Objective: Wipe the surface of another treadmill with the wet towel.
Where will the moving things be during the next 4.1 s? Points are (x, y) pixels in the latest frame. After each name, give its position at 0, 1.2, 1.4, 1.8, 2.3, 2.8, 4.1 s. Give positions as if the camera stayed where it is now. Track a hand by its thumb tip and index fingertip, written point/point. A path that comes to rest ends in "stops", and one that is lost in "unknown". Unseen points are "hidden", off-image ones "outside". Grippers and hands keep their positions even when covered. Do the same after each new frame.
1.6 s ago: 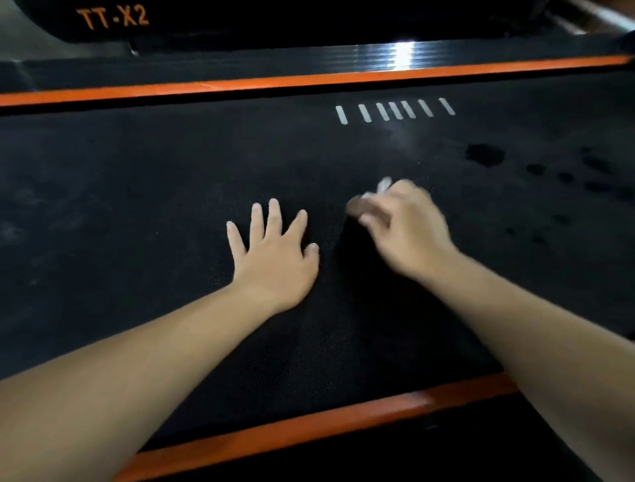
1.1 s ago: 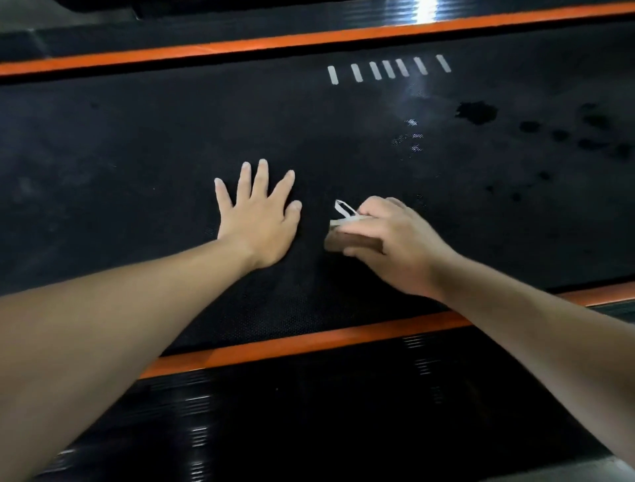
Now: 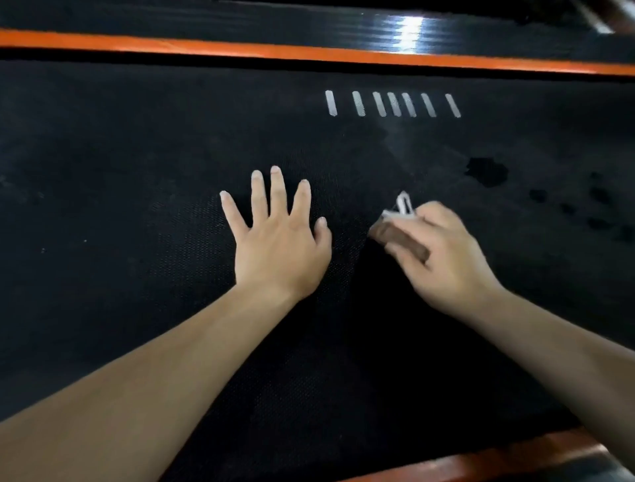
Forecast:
brown towel with white loop: (397, 233) (369, 160) (392, 113) (371, 94) (352, 90) (387, 113) (464, 200)
left hand: (319, 217)/(298, 180) (335, 198)/(318, 163) (337, 197)/(320, 163) (338, 196)/(320, 162) (338, 196)/(321, 161) (339, 196)/(320, 163) (333, 202)/(316, 169)
right hand: (391, 244)/(385, 217) (363, 171)/(355, 155) (387, 120)/(388, 113) (367, 100)/(366, 94) (346, 102)/(342, 97) (379, 122)/(380, 110) (450, 202)/(447, 185)

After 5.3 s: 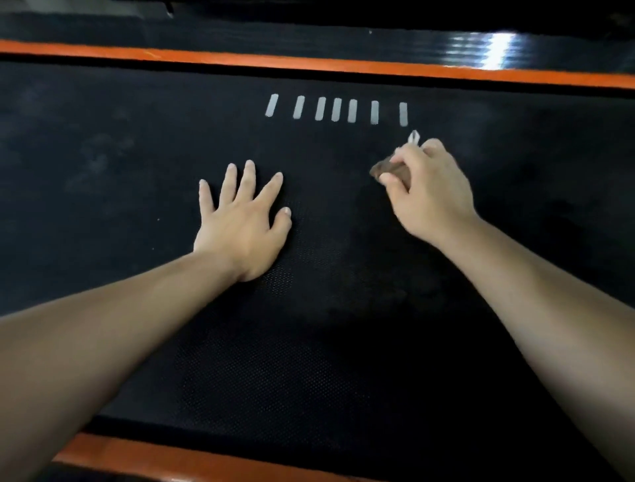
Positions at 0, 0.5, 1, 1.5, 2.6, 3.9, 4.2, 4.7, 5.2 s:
brown towel with white loop: (393, 169) (363, 182) (384, 106) (360, 93) (422, 129) (409, 293) (428, 270) (424, 238) (509, 170)
left hand: (283, 207)/(275, 172) (309, 182)/(304, 151) (309, 181)/(304, 148) (310, 180)/(304, 148) (310, 180)/(304, 150) (362, 224)/(356, 188) (369, 225)/(361, 186) (369, 225)/(361, 186) (402, 207)/(393, 172)
right hand: (383, 175)/(391, 165) (355, 195)/(354, 183) (374, 109)/(376, 102) (356, 96)/(359, 90) (412, 135)/(417, 126) (399, 308)/(402, 291) (422, 280)/(427, 264) (416, 254)/(419, 240) (492, 171)/(499, 160)

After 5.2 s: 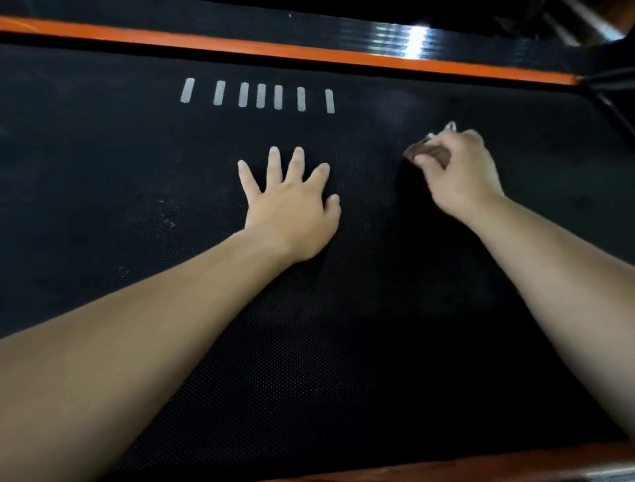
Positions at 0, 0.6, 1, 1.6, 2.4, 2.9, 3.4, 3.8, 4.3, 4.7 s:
brown towel with white loop: (429, 152) (380, 145) (383, 106) (381, 86) (398, 147) (432, 200) (462, 217) (477, 237) (455, 238) (452, 207)
left hand: (335, 193)/(324, 159) (348, 195)/(330, 156) (349, 195)/(331, 154) (351, 195)/(332, 153) (349, 196)/(330, 156) (348, 198)/(329, 159) (357, 202)/(343, 182) (393, 219)/(381, 181) (399, 220)/(381, 180) (403, 220)/(385, 178)
right hand: (414, 153)/(420, 143) (375, 155)/(375, 144) (379, 117)/(378, 110) (380, 87)/(380, 81) (393, 154)/(394, 147) (428, 211)/(430, 200) (453, 227)/(460, 218) (467, 244)/(473, 234) (450, 253)/(452, 237) (448, 220)/(449, 207)

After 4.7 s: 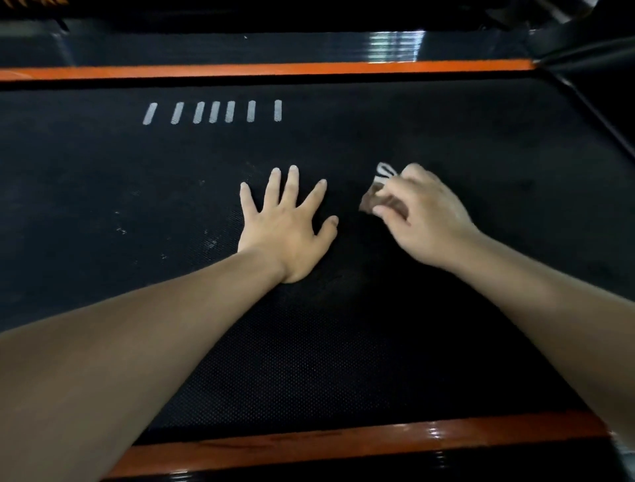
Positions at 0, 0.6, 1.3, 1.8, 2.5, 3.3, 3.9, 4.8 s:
brown towel with white loop: (382, 200) (401, 146) (405, 126) (363, 119) (371, 92) (417, 96) (406, 138) (444, 223)
left hand: (333, 215)/(321, 177) (335, 206)/(327, 176) (372, 181)/(355, 150) stops
right hand: (378, 212)/(381, 200) (395, 153)/(400, 145) (398, 133)/(402, 124) (358, 127)/(360, 120) (364, 99)/(367, 93) (410, 99)/(414, 92) (400, 144)/(402, 137) (443, 230)/(442, 223)

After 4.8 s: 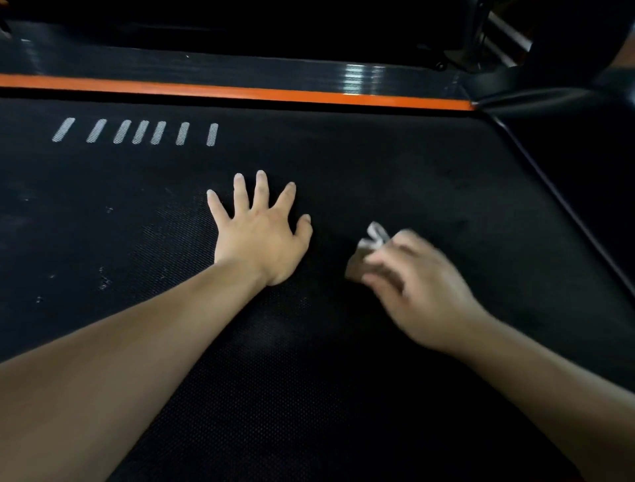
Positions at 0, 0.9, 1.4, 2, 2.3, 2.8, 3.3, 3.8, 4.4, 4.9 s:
brown towel with white loop: (371, 265) (444, 231) (398, 216) (409, 157) (383, 153) (397, 117) (384, 124) (425, 122) (407, 174) (451, 205)
left hand: (305, 215)/(288, 180) (309, 216)/(298, 192) (342, 220)/(328, 188) stops
right hand: (368, 273)/(370, 264) (431, 236)/(440, 228) (392, 223)/(399, 212) (399, 158)/(409, 152) (374, 157)/(380, 148) (393, 116)/(399, 113) (377, 131)/(381, 122) (416, 124)/(425, 119) (401, 179)/(403, 171) (442, 209)/(445, 199)

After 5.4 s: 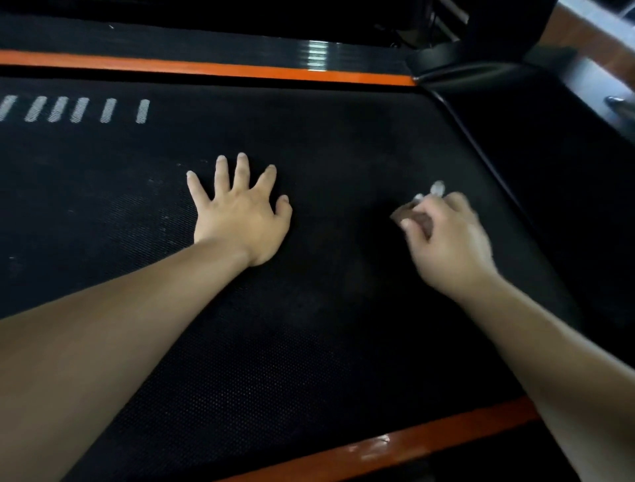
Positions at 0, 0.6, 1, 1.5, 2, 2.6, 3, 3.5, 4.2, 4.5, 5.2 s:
brown towel with white loop: (414, 216) (446, 252) (460, 209) (422, 157) (377, 143) (411, 91) (425, 97) (476, 174) (552, 298) (542, 306) (473, 325)
left hand: (282, 195)/(267, 164) (326, 204)/(318, 175) (344, 210)/(329, 178) (346, 210)/(329, 176) (347, 207)/(330, 173) (348, 208)/(331, 169) (347, 209)/(330, 170) (346, 211)/(328, 177) (340, 213)/(322, 184) (330, 241)/(318, 207) (262, 310)/(255, 252)
right hand: (406, 221)/(412, 211) (441, 262)/(445, 244) (454, 214)/(463, 198) (418, 163)/(424, 154) (372, 151)/(372, 144) (409, 92)/(411, 88) (427, 95)/(427, 94) (473, 174)/(471, 165) (551, 306)/(549, 286) (532, 314)/(534, 296) (471, 327)/(467, 310)

